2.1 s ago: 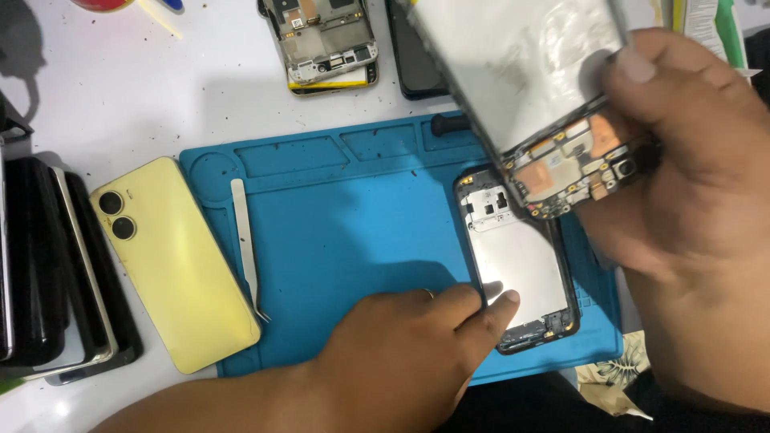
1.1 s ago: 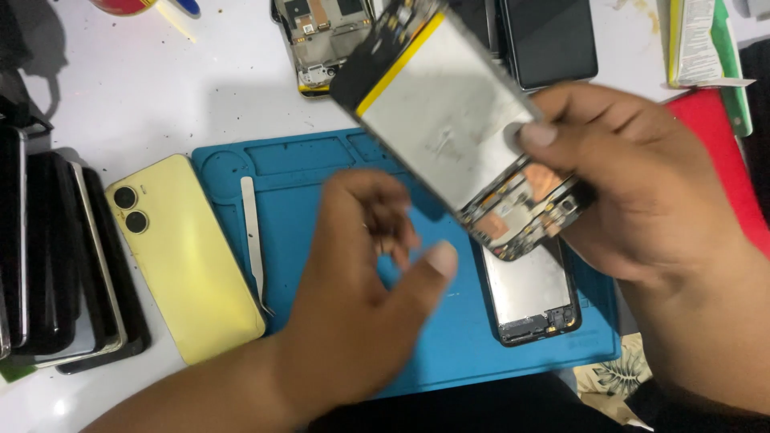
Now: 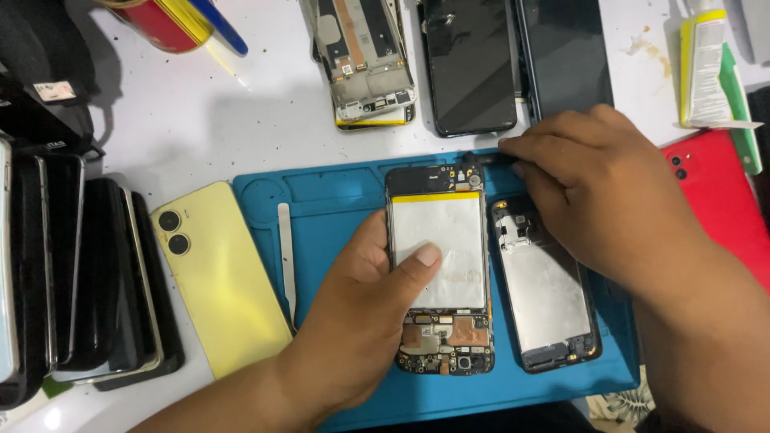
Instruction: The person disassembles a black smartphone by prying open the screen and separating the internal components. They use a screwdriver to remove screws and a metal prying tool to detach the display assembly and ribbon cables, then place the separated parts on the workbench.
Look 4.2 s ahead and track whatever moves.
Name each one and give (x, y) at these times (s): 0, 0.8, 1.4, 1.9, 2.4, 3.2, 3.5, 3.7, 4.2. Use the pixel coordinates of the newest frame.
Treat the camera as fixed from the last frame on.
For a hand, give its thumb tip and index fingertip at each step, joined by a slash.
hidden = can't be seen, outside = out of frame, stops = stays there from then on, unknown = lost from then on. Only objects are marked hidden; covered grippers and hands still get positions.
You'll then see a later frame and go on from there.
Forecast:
opened black smartphone body: (440, 271) (443, 266) (415, 221) (414, 199) (424, 201) stops
black and yellow screwdriver: (496, 158) (521, 145) (651, 153) (639, 200) (604, 206) (565, 212) (564, 216) stops
silver phone battery with yellow strip: (439, 251) (444, 254) (411, 207) (408, 189) (418, 191) stops
left hand: (439, 247)/(444, 210) (438, 252)/(444, 218) (403, 227)/(400, 179) (421, 269)/(391, 162) (437, 262)/(395, 155) (436, 267)/(398, 149) (433, 274)/(393, 150) stops
right hand: (528, 162)/(506, 144) (548, 141)/(524, 115) (673, 137)/(638, 132) (679, 216)/(641, 160) (628, 184)/(639, 98) (569, 193)/(578, 80) (570, 196)/(581, 82) (569, 199)/(580, 84) (567, 203)/(575, 86)

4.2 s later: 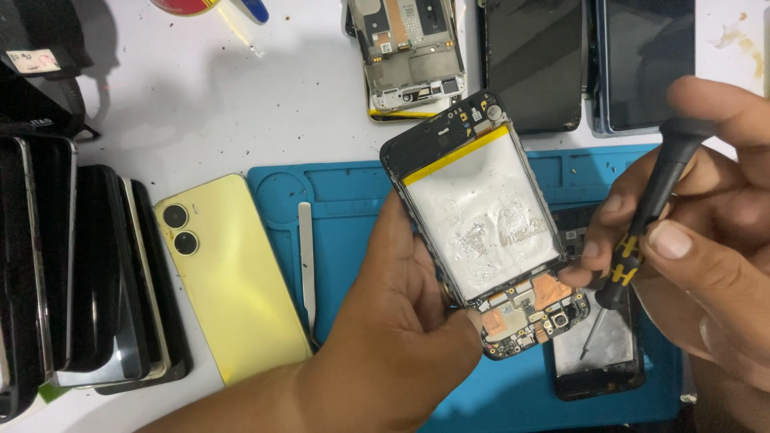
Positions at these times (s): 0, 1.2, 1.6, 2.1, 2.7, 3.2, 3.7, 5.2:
opened black smartphone body: (485, 225) (468, 219) (470, 221) (473, 225) (471, 221) (468, 217) (461, 207) (451, 201)
black and yellow screwdriver: (630, 244) (584, 166) stops
flat metal prying tool with white label: hidden hidden (719, 235) outside (663, 239) (630, 246) (623, 266) (570, 233)
silver phone battery with yellow strip: (481, 213) (464, 207) (466, 207) (468, 209) (469, 209) (468, 207) (461, 198) (448, 191)
left hand: (491, 304)/(442, 152) (477, 292)/(446, 173) (478, 287)/(450, 181) (465, 266)/(448, 179) (488, 305)/(460, 174) (482, 300)/(451, 163) (475, 294)/(441, 165) (475, 280)/(421, 161)
right hand: (654, 233)/(677, 87) (613, 167)/(594, 142) outside (713, 179)/(732, 234) (636, 237)/(661, 201) (593, 263)/(670, 150) (582, 285)/(681, 172) (558, 226)/(594, 171)

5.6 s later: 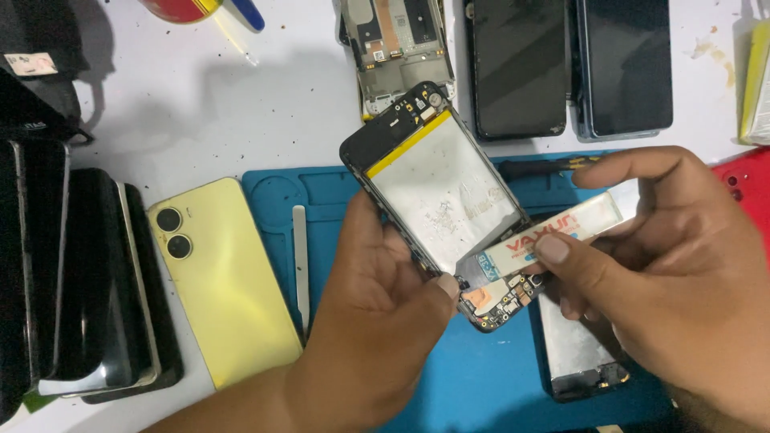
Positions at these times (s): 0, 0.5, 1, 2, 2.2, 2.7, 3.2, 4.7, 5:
opened black smartphone body: (445, 207) (452, 215) (455, 220) (458, 231) (448, 224) (452, 228) (461, 236) (482, 253) (484, 254)
flat metal prying tool with white label: (553, 236) (556, 232) (554, 233) (622, 221) (697, 215) (678, 204) (666, 231) (632, 259) (660, 249)
silver phone battery with yellow strip: (442, 192) (447, 199) (449, 203) (453, 215) (443, 208) (448, 213) (458, 222) (484, 242) (485, 241)
left hand: (463, 279)/(413, 162) (460, 274)/(426, 169) (467, 265)/(424, 172) (449, 252)/(437, 189) (443, 252)/(418, 178) (447, 250)/(430, 179) (454, 248)/(446, 186) (465, 259)/(470, 189) (467, 259)/(471, 189)
right hand: (544, 234)/(584, 180) (547, 235)/(586, 157) (539, 240)/(570, 172) (623, 214)/(671, 111) (653, 241)/(675, 171) (675, 197)/(726, 130) (640, 234)/(682, 182) (582, 260)/(624, 225) (611, 245)/(634, 210)

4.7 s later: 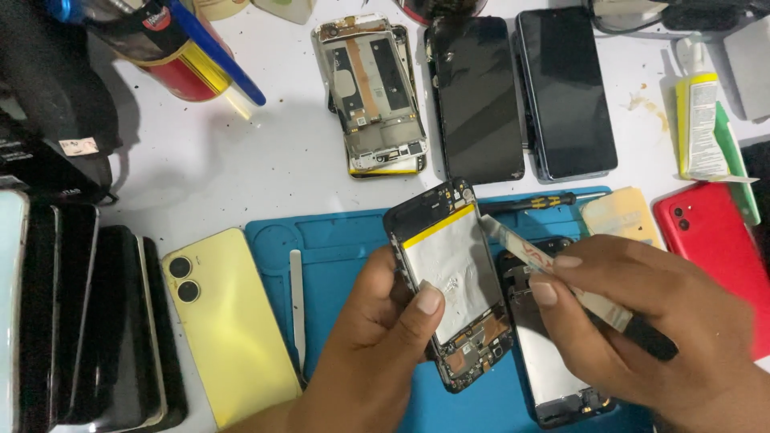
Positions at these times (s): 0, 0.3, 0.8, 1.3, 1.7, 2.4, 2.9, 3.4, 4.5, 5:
opened black smartphone body: (450, 284) (453, 285) (461, 290) (466, 291) (466, 292) (470, 323) (469, 334) (463, 302) (432, 265) (432, 268)
flat metal prying tool with white label: (575, 284) (597, 275) (617, 271) (645, 271) (643, 275) (649, 246) (594, 220) (574, 224) (706, 192) (621, 256)
silver phone battery with yellow strip: (451, 274) (453, 274) (461, 280) (466, 283) (469, 285) (471, 307) (476, 323) (467, 294) (584, 235) (564, 303)
left hand: (432, 290)/(440, 229) (434, 290)/(442, 229) (445, 297)/(451, 245) (444, 294)/(453, 239) (449, 298)/(460, 245) (439, 294)/(463, 241) (441, 294)/(462, 240) (434, 282)/(453, 232) (405, 266)/(417, 217) (401, 268)/(415, 215)
right hand: (539, 286)/(568, 255) (561, 272)/(577, 242) (592, 259)/(586, 238) (631, 255)/(619, 226) (620, 268)/(613, 241) (605, 240)/(633, 216) (586, 211)/(577, 215) (534, 246)/(532, 230) (623, 213)/(620, 174) (597, 287)/(587, 264)

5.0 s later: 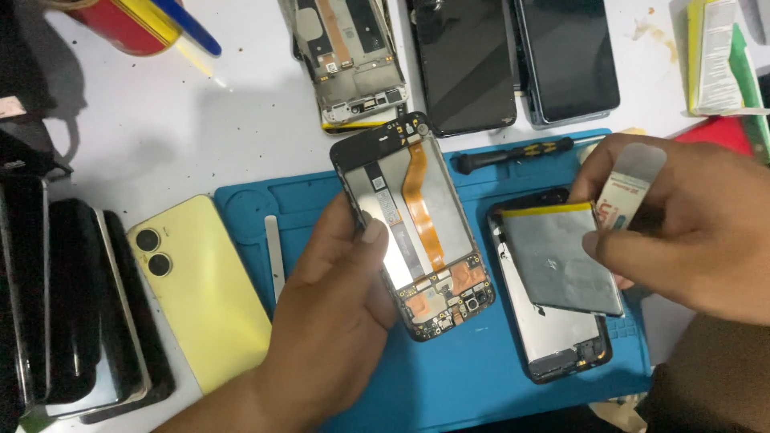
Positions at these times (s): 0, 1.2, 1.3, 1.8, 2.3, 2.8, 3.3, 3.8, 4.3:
opened black smartphone body: (413, 226) (456, 287) (460, 290) (469, 297) (412, 217) (397, 205) (395, 205) (390, 204) (402, 208)
flat metal prying tool with white label: (621, 204) (624, 228) (615, 228) (616, 218) (609, 178) (591, 205) (587, 236) (593, 255) (562, 207)
left hand: (377, 227)/(393, 170) (449, 265)/(454, 214) (447, 263)/(458, 220) (436, 252)/(469, 224) (359, 224)/(384, 160) (354, 227)/(360, 152) (364, 236)/(368, 158) (394, 256)/(371, 166) (421, 280)/(375, 170)
right hand: (594, 239)/(584, 216) (605, 205)/(601, 228) (591, 208)/(589, 230) (598, 184)/(631, 230) (600, 171)/(573, 160) (564, 207)/(565, 178) (549, 245)/(561, 199) (541, 267)/(533, 258) (531, 200)/(540, 201)

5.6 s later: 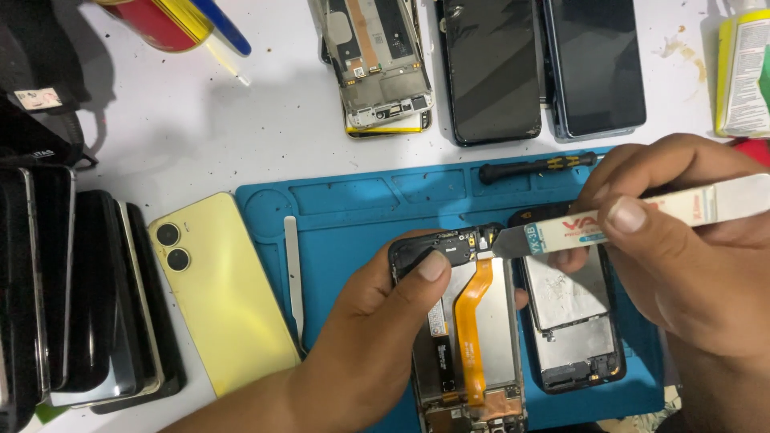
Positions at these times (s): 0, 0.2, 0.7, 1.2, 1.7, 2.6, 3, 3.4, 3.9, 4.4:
flat metal prying tool with white label: (632, 218) (631, 223) (609, 218) (621, 224) (621, 237) (624, 243) (628, 254) (625, 252) (592, 216) (565, 225)
left hand: (437, 261)/(472, 252) (441, 259)/(472, 260) (437, 255)/(469, 259) (445, 250)/(478, 256) (435, 241)/(472, 257) (437, 249)/(471, 259) (433, 252)/(465, 259) (433, 253)/(449, 266) (435, 251)/(466, 260) (457, 281)/(455, 245)
right hand: (608, 206)/(602, 204) (606, 212)/(599, 213) (597, 213)/(581, 211) (596, 227)/(590, 213) (584, 246)/(581, 226) (601, 242)/(589, 225) (594, 255)/(590, 239) (583, 257)/(575, 243) (573, 209)/(566, 209) (544, 216)/(534, 218)

